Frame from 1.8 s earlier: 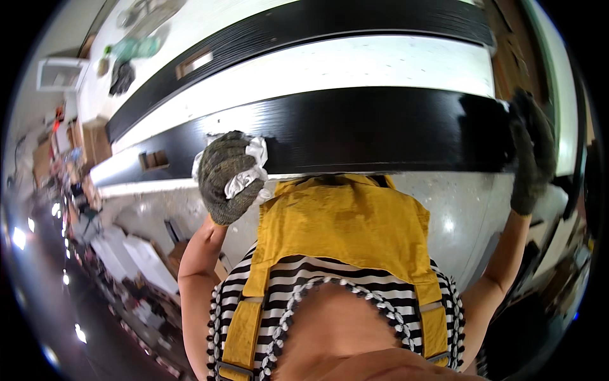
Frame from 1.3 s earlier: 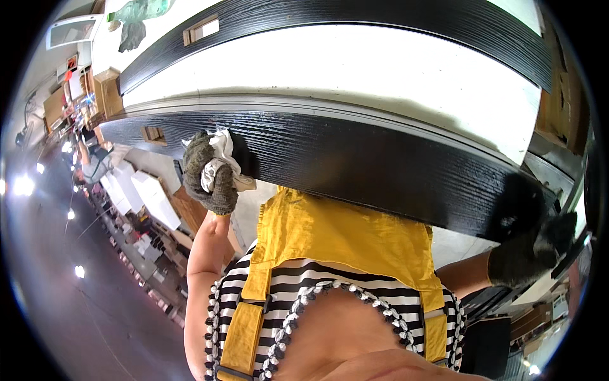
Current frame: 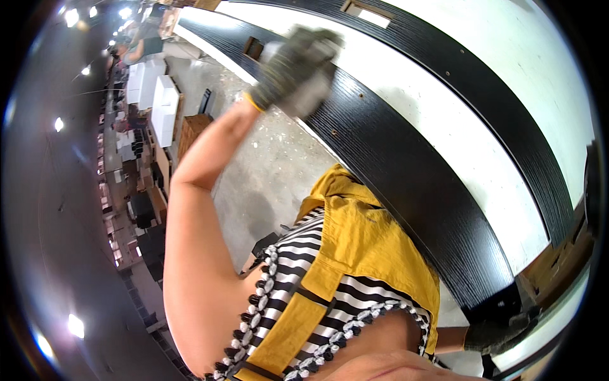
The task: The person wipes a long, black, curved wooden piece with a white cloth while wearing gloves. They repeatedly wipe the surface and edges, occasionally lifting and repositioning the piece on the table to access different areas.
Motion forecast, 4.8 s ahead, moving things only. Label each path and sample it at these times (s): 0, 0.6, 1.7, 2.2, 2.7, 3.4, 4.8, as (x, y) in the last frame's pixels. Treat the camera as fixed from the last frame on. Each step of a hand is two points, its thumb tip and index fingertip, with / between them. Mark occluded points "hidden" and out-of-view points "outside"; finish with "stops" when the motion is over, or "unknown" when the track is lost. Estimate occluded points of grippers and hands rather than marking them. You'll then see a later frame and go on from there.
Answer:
long black wooden board: (371, 143) (386, 102) (465, 231) (466, 244) (455, 233) (453, 220) (423, 168)
white cloth: (306, 93) (431, 202) (507, 265) (456, 194) (402, 174) (409, 167) (362, 112)
small dark sanding pad: hidden hidden (508, 335) (510, 330) (494, 337) (472, 346) (468, 309)
left hand: (327, 69)/(338, 42) (482, 238)/(507, 213) (512, 298)/(525, 302) (469, 216)/(503, 217) (415, 182)/(455, 188) (426, 174)/(467, 166) (390, 115)/(423, 99)
right hand: (529, 312)/(537, 303) (528, 315)/(537, 311) (511, 334)/(515, 348) (503, 356)/(513, 355) (520, 315)/(523, 316) (468, 340)/(476, 348) (463, 304)/(470, 323)

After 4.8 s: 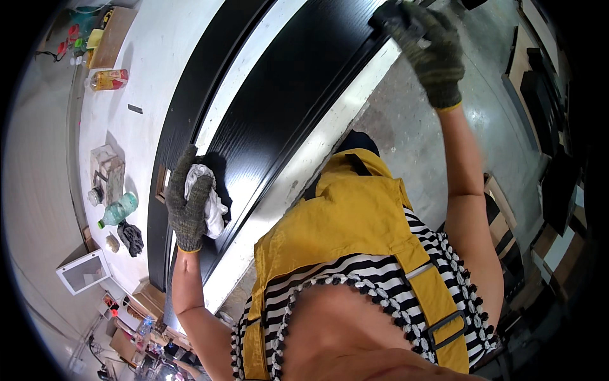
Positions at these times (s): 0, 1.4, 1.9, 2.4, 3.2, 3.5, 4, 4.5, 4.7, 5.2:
long black wooden board: (257, 133) (227, 191) (213, 219) (207, 231) (192, 270) (194, 272) (189, 261) (187, 285) stops
white cloth: (209, 200) (185, 251) (187, 251) (177, 260) (177, 283) (176, 279) (163, 296) (173, 300) (173, 300) (165, 307)
small dark sanding pad: (392, 19) (310, 122) (294, 159) (232, 255) (219, 270) (214, 273) (217, 258) (198, 308) (207, 282) (198, 306)
left hand: (207, 177)/(193, 149) (172, 236)/(167, 219) (180, 237)/(171, 218) (163, 248)/(155, 231) (166, 276)/(161, 261) (167, 272)/(161, 259) (149, 293)/(145, 283) (162, 297)/(158, 284) (163, 296)/(158, 284) (157, 305)/(150, 300)
right hand: (391, 29)/(406, 8) (312, 139)/(301, 123) (296, 171)/(298, 149) (241, 260)/(223, 252) (226, 273)/(216, 270) (221, 275)/(210, 273) (225, 259)/(213, 259) (205, 309)/(193, 309) (212, 281)/(202, 284) (207, 310)/(198, 307)

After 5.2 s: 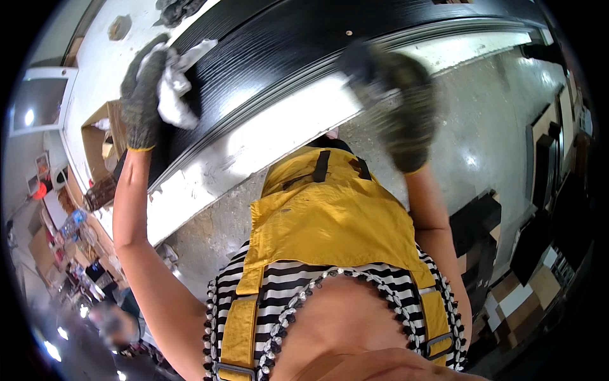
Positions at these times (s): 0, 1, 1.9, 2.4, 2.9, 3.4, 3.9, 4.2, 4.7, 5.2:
long black wooden board: (295, 43) (238, 77) (235, 74) (235, 73) (233, 75) (241, 63) (250, 55) (241, 68) (213, 94) (201, 107)
white cloth: (175, 88) (123, 150) (130, 150) (130, 150) (130, 153) (130, 157) (130, 155) (129, 148) (121, 152) (125, 153)
small dark sanding pad: (357, 65) (384, 39) (195, 164) (236, 121) (265, 105) (262, 104) (252, 111) (279, 98) (207, 143) (166, 185)
left hand: (167, 66)/(165, 45) (110, 140)/(109, 123) (122, 132)/(123, 116) (125, 135)/(125, 120) (125, 137)/(122, 120) (121, 136)/(120, 120) (117, 132)/(120, 117) (122, 141)/(116, 124) (137, 161)/(107, 127) (106, 139)/(112, 116)
right hand: (350, 96)/(365, 62) (373, 48)/(402, 32) (199, 184)/(194, 152) (238, 136)/(238, 111) (256, 122)/(268, 96) (256, 122)/(269, 91) (244, 131)/(258, 97) (264, 122)/(267, 93) (211, 174)/(202, 137) (179, 199)/(160, 177)

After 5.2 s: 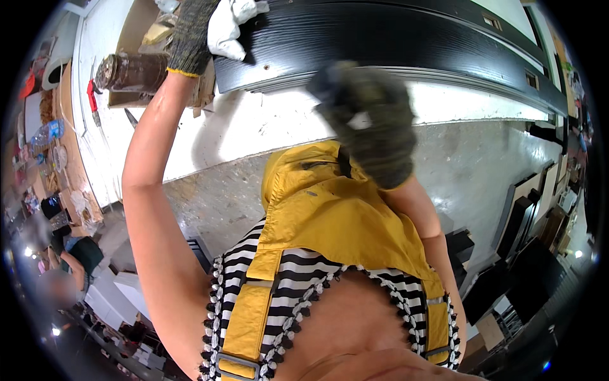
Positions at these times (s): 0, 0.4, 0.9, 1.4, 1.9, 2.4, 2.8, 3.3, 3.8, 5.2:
long black wooden board: (395, 43) (409, 46) (404, 43) (396, 34) (398, 36) (407, 45) (393, 42) (410, 37) (403, 42) (477, 46)
white cloth: (228, 26) (235, 30) (247, 30) (256, 24) (249, 28) (242, 34) (235, 22) (235, 25) (225, 18) (383, 37)
small dark sanding pad: (328, 86) (321, 70) (247, 78) (219, 85) (231, 82) (281, 73) (418, 74) (372, 64) (338, 66) (485, 146)
left hand: outside (250, 44)/outside outside outside outside outside outside outside (239, 40)/outside (382, 74)/(418, 47)
right hand: (319, 114)/(346, 70) (317, 92)/(336, 52) (247, 101)/(254, 62) (227, 99)/(222, 63) (239, 99)/(242, 60) (277, 94)/(288, 49) (391, 93)/(416, 65) (359, 82)/(384, 43) (335, 82)/(351, 57) (487, 155)/(489, 146)

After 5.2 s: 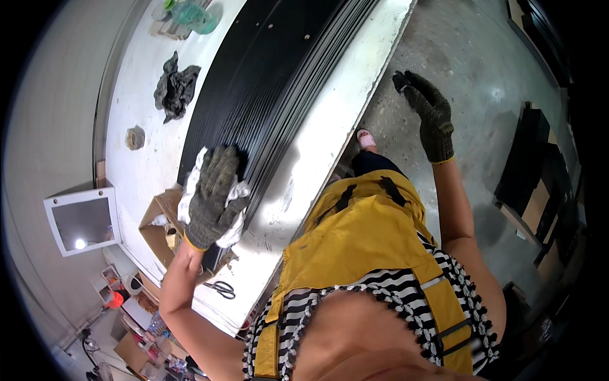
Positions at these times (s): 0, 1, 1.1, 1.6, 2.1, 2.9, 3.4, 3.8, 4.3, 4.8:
long black wooden board: (262, 62) (311, 35) (310, 36) (275, 105) (254, 135) (257, 142) (281, 88) (288, 35) (270, 85) (296, 60)
white cloth: (214, 195) (245, 137) (238, 146) (212, 267) (274, 164) (266, 246) (271, 255) (208, 176) (208, 238) (197, 184)
left hand: (246, 197)/(235, 158) (287, 220)/(290, 207) (281, 227)/(284, 216) (250, 285)/(251, 284) (268, 169)/(258, 153) (235, 247)/(229, 246) (258, 254)/(245, 256) (253, 151)/(227, 137) (182, 229)/(171, 225) (238, 119)/(219, 101)
right hand: (410, 88)/(406, 73) outside outside outside outside outside outside outside outside outside

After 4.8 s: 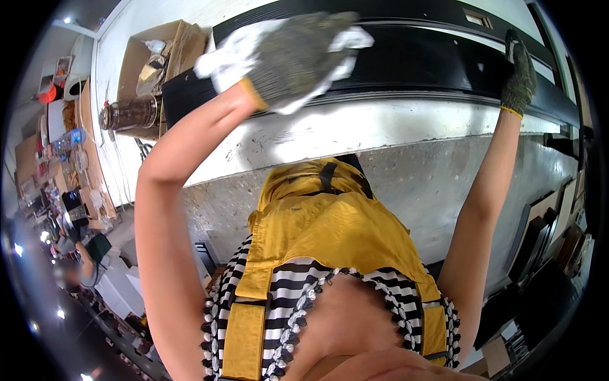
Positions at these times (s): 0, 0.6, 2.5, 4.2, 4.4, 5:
long black wooden board: (404, 59) (382, 57) (396, 59) (351, 68) (328, 69) (345, 65)
white cloth: (247, 55) (289, 72) (298, 68) (214, 113) (212, 117) (211, 117)
small dark sanding pad: hidden hidden hidden (387, 90) (355, 93) (307, 99)
left hand: (351, 53)/(350, 22) (314, 80)/(342, 41) (278, 156)/(299, 143) (234, 57)/(240, 39) stops
right hand: (517, 49)/(517, 41) (512, 39)/(511, 32) (518, 46)/(518, 40) (380, 103)/(398, 75) (350, 106)/(364, 76) (307, 110)/(309, 74)

